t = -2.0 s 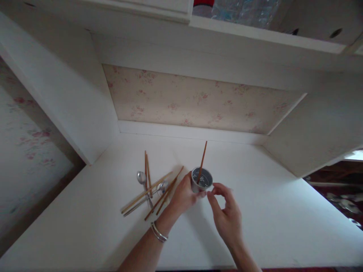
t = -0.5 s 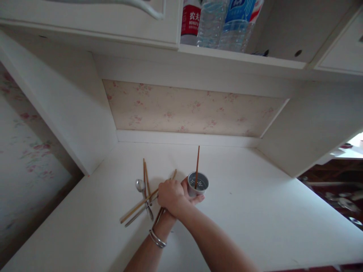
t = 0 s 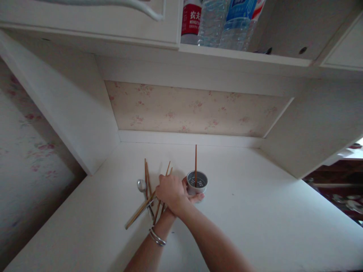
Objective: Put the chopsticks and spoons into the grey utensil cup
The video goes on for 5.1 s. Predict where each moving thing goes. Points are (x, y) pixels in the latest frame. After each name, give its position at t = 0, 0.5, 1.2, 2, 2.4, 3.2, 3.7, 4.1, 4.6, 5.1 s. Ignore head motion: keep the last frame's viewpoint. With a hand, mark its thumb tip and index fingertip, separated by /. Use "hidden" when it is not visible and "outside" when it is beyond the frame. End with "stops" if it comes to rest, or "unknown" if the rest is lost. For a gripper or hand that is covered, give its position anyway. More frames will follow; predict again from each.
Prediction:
grey utensil cup: hidden (192, 188) (199, 185) stops
wooden chopstick: (162, 192) (182, 164) (209, 162) (202, 167) (207, 167) stops
wooden chopstick: (166, 193) (166, 193) (166, 193) (166, 193) (166, 193) (168, 191) (170, 187) (171, 186) (176, 173) (196, 149)
right hand: (162, 186)/(162, 184) (183, 167)/(186, 155) (209, 160)/(205, 161) (201, 170)/(198, 169) (196, 194)/(203, 172) (195, 194)/(199, 176) stops

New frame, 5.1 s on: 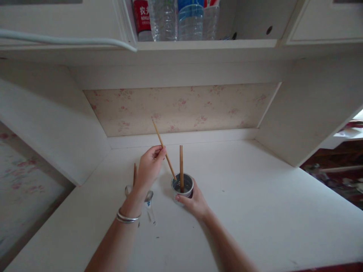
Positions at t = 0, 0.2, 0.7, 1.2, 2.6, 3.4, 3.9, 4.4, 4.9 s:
wooden chopstick: (164, 150) (177, 163) (180, 168) (184, 167) stops
wooden chopstick: (129, 209) (129, 209) (129, 209) (129, 209) (131, 208) (168, 163) (198, 161) (189, 168) (189, 167)
left hand: (167, 149)/(165, 149) (178, 161)/(178, 161) (180, 172)/(180, 171) (196, 195)/(178, 172) (195, 197)/(182, 176) unknown
right hand: (176, 198)/(181, 176) (176, 197)/(181, 176) (176, 198)/(182, 175) (181, 197)/(186, 177) (137, 203)/(139, 201) (167, 165)/(168, 160) (198, 155)/(197, 157) (189, 170)/(187, 169) (184, 195)/(191, 173)

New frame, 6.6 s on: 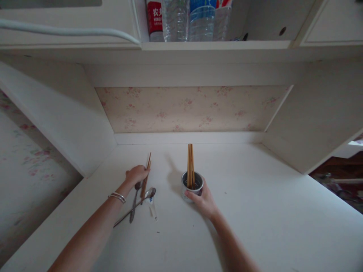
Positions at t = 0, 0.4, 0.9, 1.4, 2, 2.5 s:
wooden chopstick: (146, 176) (157, 152) (183, 154) (186, 165) stops
left hand: (150, 168)/(146, 174) (159, 150)/(158, 151) (187, 156)/(185, 157) (189, 168)/(188, 169) (189, 169)/(189, 173) (189, 173)/(190, 173)

